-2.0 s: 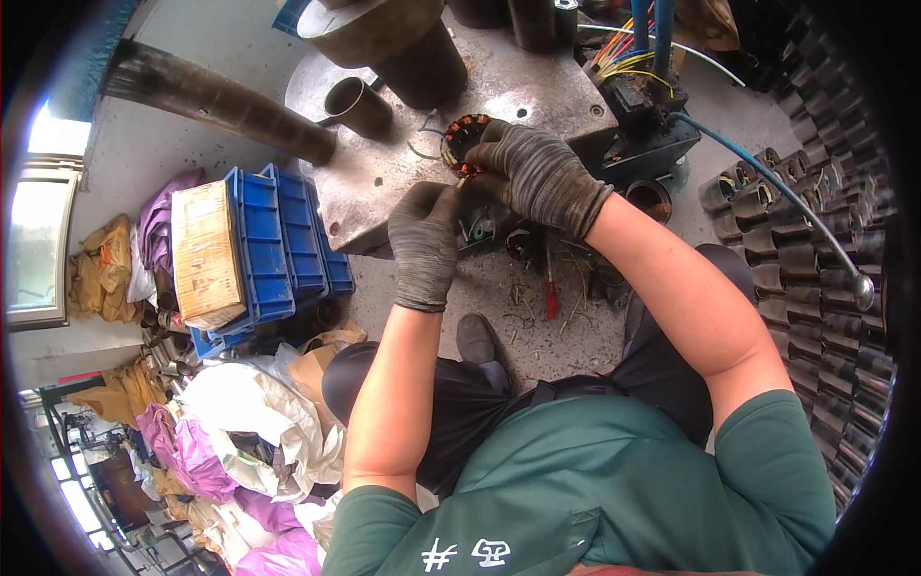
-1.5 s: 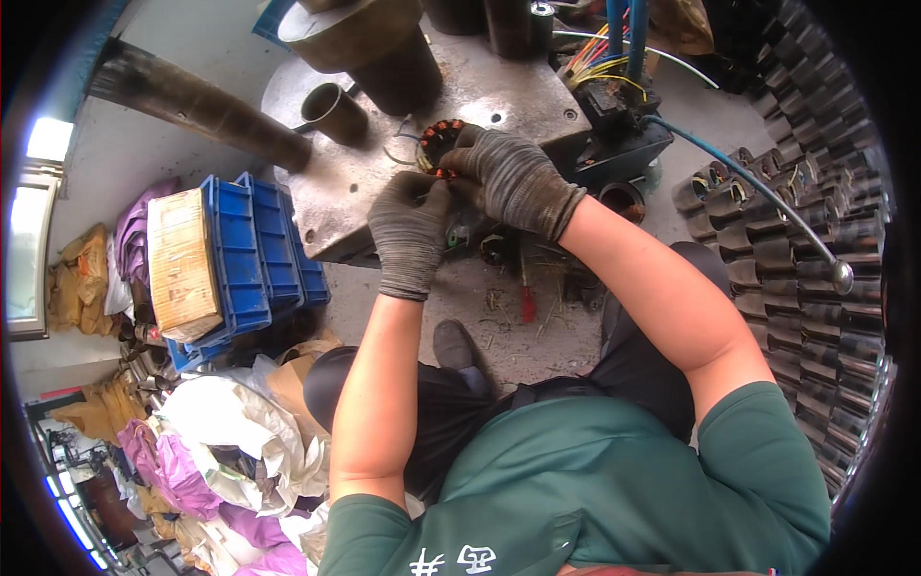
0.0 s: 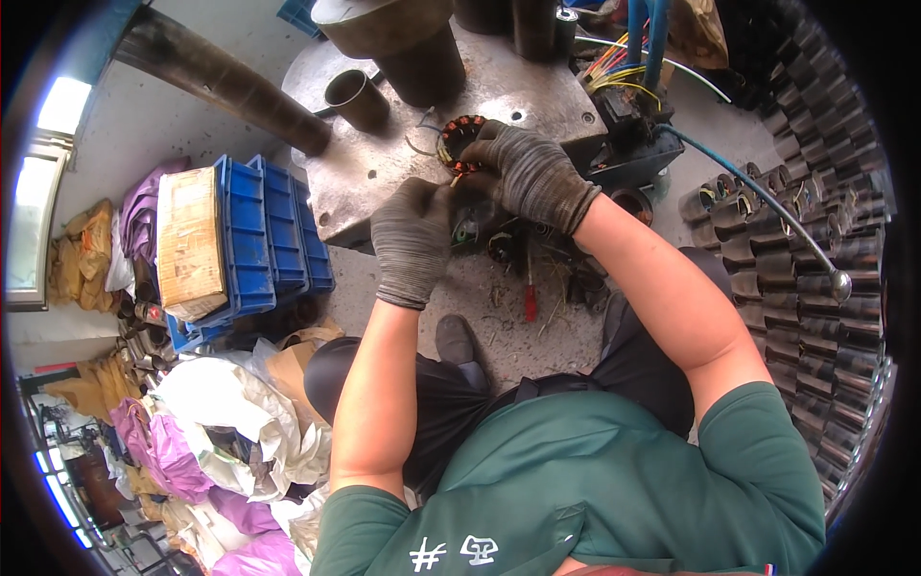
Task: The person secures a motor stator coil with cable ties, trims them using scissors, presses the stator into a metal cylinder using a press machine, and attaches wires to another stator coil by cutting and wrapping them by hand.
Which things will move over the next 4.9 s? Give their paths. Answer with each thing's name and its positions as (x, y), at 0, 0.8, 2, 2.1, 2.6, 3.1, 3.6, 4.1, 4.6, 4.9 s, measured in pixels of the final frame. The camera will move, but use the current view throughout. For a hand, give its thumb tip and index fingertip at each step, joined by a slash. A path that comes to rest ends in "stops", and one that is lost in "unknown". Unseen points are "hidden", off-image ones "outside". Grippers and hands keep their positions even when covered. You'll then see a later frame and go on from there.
left hand: (445, 190)/(440, 195) (454, 164)/(441, 168) (434, 187)/(445, 185) (440, 187)/(452, 182) (428, 195)/(418, 189) (474, 196)/(442, 172) (462, 189)/(442, 178) (446, 186)/(454, 168) (499, 166)/(494, 153) (497, 161)/(496, 152)
right hand: (473, 181)/(469, 157) (472, 173)/(462, 154) (461, 184)/(455, 163) (460, 183)/(456, 163) (461, 182)/(453, 161) (474, 178)/(449, 156) (465, 172)/(449, 160) (477, 165)/(458, 139) (518, 160)/(513, 151) (530, 164)/(508, 135)

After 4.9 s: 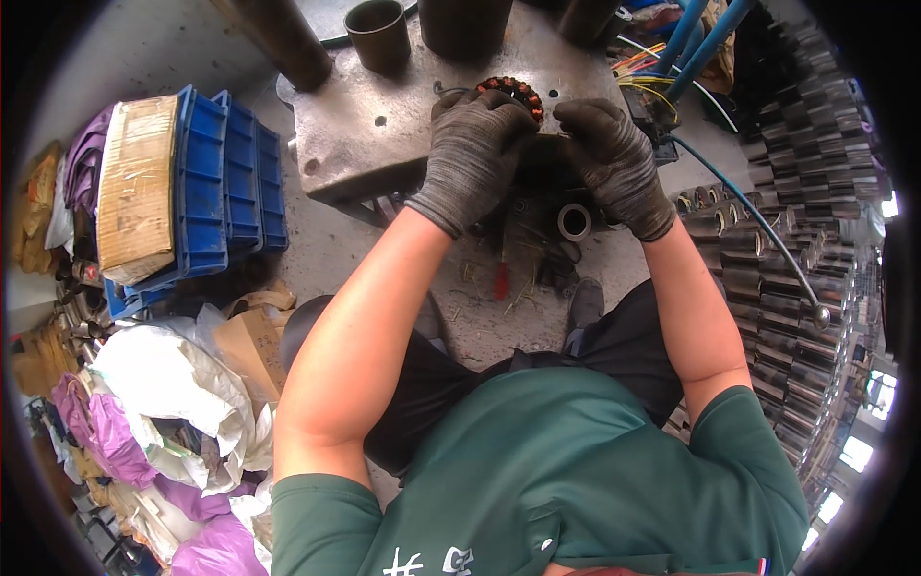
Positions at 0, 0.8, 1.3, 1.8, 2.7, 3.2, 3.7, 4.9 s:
right hand: (565, 146)/(555, 112) (551, 143)/(541, 139) (554, 138)/(540, 119) (548, 122)/(543, 139) (545, 115)/(544, 134) (548, 137)/(554, 135) (539, 131)/(546, 130) (541, 137)/(544, 124)

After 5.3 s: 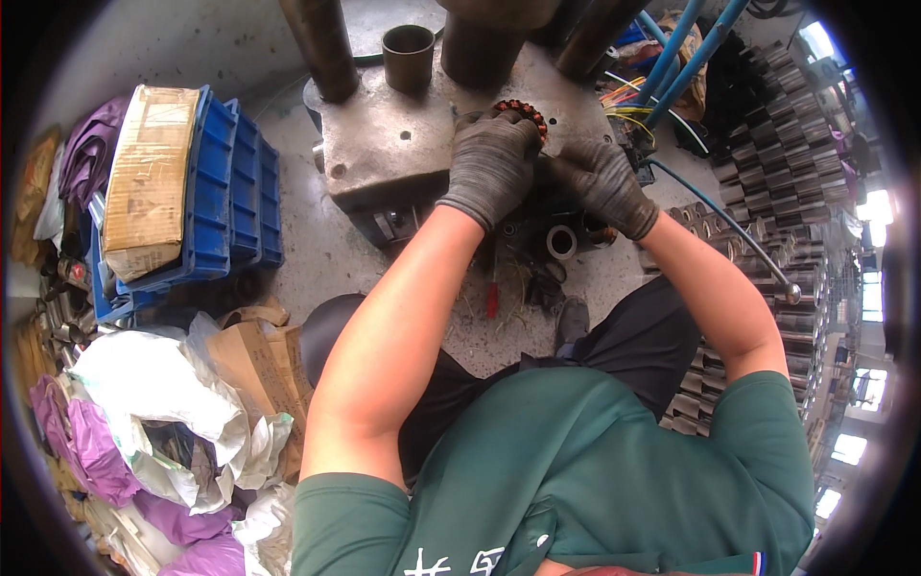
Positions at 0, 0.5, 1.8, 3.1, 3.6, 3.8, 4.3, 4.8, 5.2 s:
copper-wound stator coil: (518, 124) (517, 123) (497, 115) (488, 122) stops
left hand: (532, 147)/(532, 143) (530, 146)/(530, 139) (514, 137)/(512, 125) (480, 141)/(479, 130) (462, 153)/(462, 145) (457, 154)/(458, 146) (454, 154)/(455, 162) (456, 158)/(452, 155) (459, 163)/(453, 160)
right hand: (553, 170)/(548, 160) (538, 148)/(533, 151) (595, 183)/(588, 189) (489, 150)/(480, 123) (476, 158)/(470, 136) (474, 158)/(470, 135) (472, 158)/(472, 138) stops

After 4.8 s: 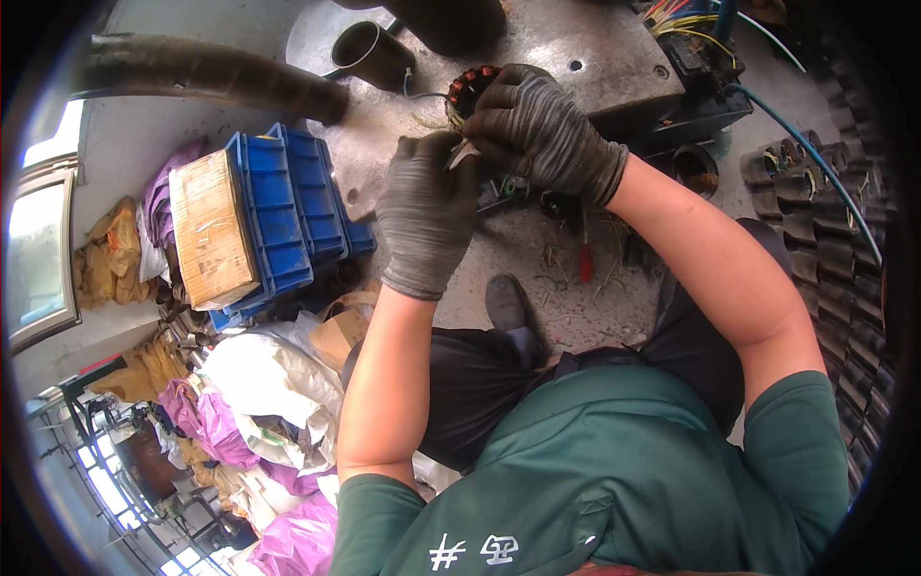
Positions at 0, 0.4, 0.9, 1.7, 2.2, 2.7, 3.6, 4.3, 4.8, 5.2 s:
copper-wound stator coil: (479, 99) (483, 97) (479, 99) (486, 91) (479, 96) (481, 97) (478, 97) (478, 96) (493, 77) (481, 91)
left hand: (460, 150)/(457, 146) (469, 152)/(465, 148) (459, 155)/(459, 167) (465, 131)/(463, 128) (471, 137)/(462, 139) (460, 168)/(448, 156) (458, 156)/(456, 158) (469, 141)/(463, 140) (425, 208)/(432, 216) (472, 222)/(452, 177)
right hand: (480, 150)/(470, 127) (478, 150)/(472, 126) (477, 147)/(468, 125) (486, 142)/(473, 115) (483, 149)/(469, 122) (475, 145)/(468, 127) (479, 150)/(468, 128) (483, 154)/(464, 124) (487, 122)/(483, 111) (483, 133)/(474, 118)

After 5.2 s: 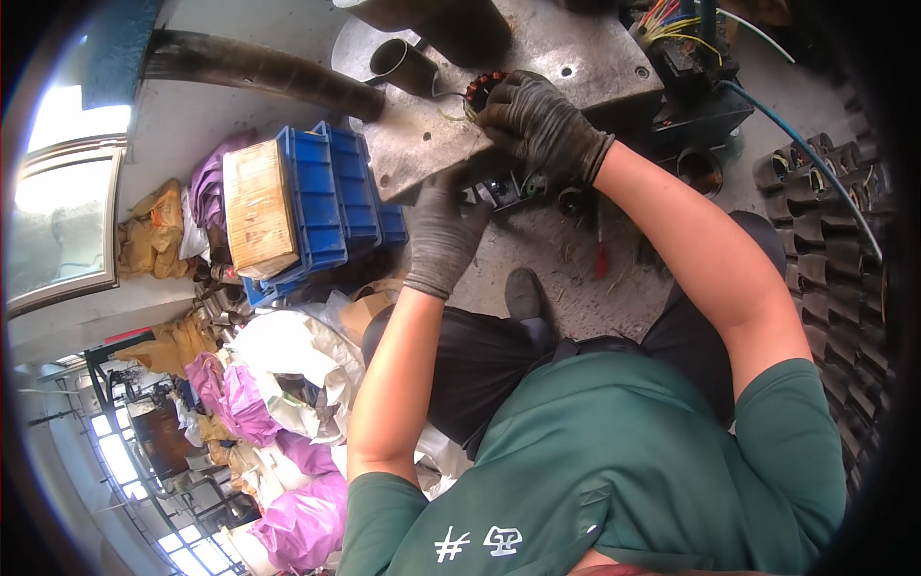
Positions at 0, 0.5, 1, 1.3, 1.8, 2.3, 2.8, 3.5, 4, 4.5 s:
red lead wire: hidden hidden hidden hidden hidden hidden outside (688, 152) (625, 182) (570, 205)
left hand: (486, 209)/(469, 170) (499, 146)/(493, 128) (552, 155)/(554, 120) (623, 217)/(631, 205) (614, 228)/(620, 212) (614, 230)/(621, 215) (608, 233)/(617, 215) (629, 209)/(632, 200) (555, 213)/(558, 207) (451, 161)/(458, 164)
right hand: (492, 132)/(484, 120) (505, 137)/(486, 119) (687, 42)/(678, 32) (672, 14)/(666, 6) (674, 20)/(668, 17) outside (682, 6)/outside (676, 182)/(663, 168) (687, 193)/(686, 179) (668, 265)/(667, 266)

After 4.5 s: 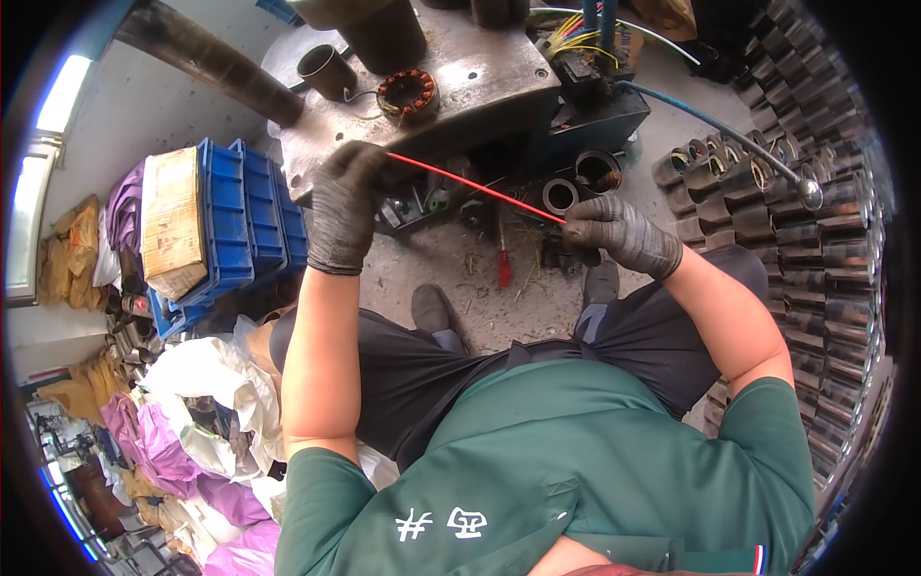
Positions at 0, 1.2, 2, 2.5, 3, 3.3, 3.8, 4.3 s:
red lead wire: (475, 186) (407, 189) (429, 230) (454, 220) (471, 216) (470, 213) (471, 209) (472, 204)
black-handled scissors: (560, 251) hidden (548, 218) (514, 193) (520, 199) (517, 189) (516, 187) (522, 200)
left hand: (363, 150)/(370, 155) (400, 165)/(406, 144) (424, 174)/(440, 163) (462, 181)/(475, 178) (485, 185)/(490, 189) (487, 184)/(490, 182) (480, 178)/(484, 175) (479, 171)/(488, 177)
right hand: (576, 234)/(575, 240) (580, 247)/(580, 245) (556, 245)/(548, 221) (514, 237)/(506, 185) (519, 247)/(511, 191) (528, 225)/(518, 173) (525, 226)/(511, 172) (518, 237)/(500, 207)

